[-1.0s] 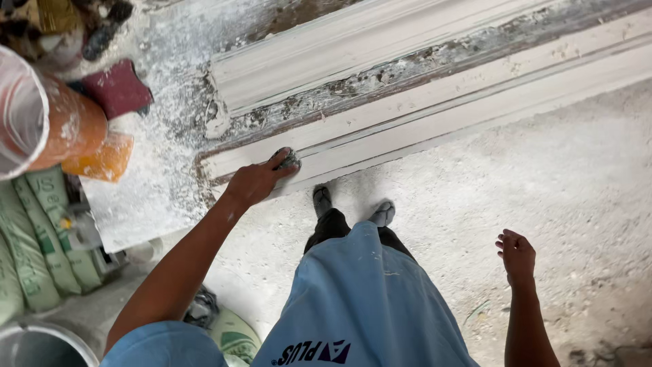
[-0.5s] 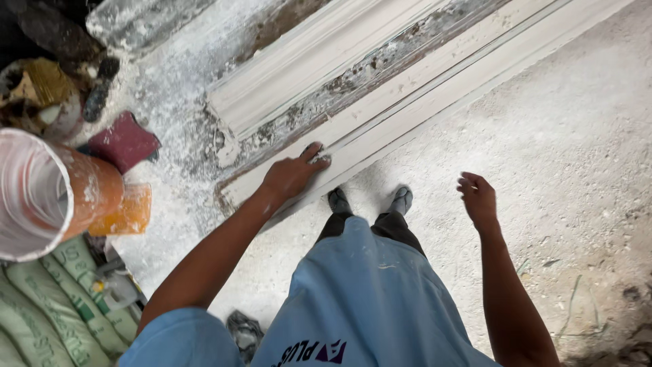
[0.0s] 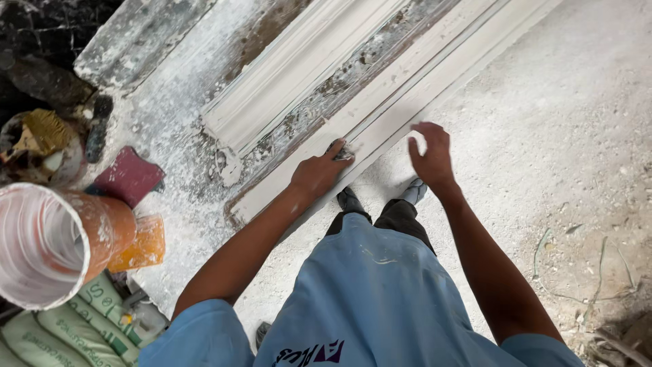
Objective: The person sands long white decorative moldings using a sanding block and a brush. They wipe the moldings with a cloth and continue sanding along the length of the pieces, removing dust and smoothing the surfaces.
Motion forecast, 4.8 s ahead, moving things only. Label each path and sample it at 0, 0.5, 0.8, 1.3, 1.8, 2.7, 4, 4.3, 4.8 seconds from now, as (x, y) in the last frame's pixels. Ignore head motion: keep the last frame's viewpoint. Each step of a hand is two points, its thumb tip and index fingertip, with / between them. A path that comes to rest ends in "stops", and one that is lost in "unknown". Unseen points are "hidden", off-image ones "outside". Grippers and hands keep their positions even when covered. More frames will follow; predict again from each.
small dusty gray sanding block: (343, 154) (357, 136) (330, 155) (360, 129) (407, 93) outside outside outside outside
left hand: (328, 175)/(348, 165) (339, 157)/(362, 145) (319, 168)/(346, 157) (347, 144)/(373, 134) (392, 110)/(419, 101) (492, 19)/(523, 5) outside outside outside
right hand: (413, 142)/(415, 129) (409, 143)/(424, 121) (422, 147)/(444, 125) (471, 143)/(481, 128) (522, 125)/(519, 117) (616, 74)/(607, 68) outside outside outside

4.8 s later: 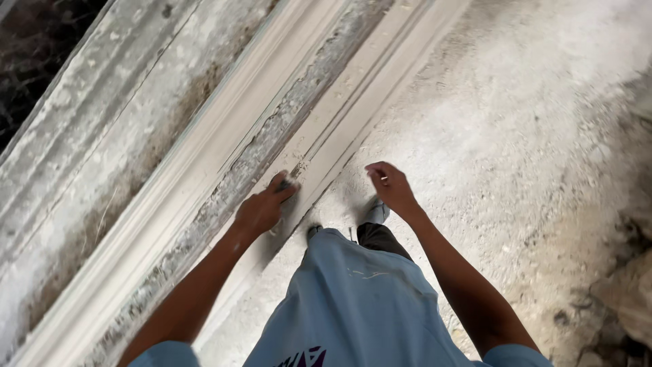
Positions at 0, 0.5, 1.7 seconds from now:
small dusty gray sanding block: (286, 185) (321, 148) (339, 117)
left hand: (272, 210)/(297, 189) (311, 170)/(330, 155) (330, 135)/(346, 121)
right hand: (370, 174)/(367, 171) (356, 153)/(356, 128) (355, 156)/(355, 133)

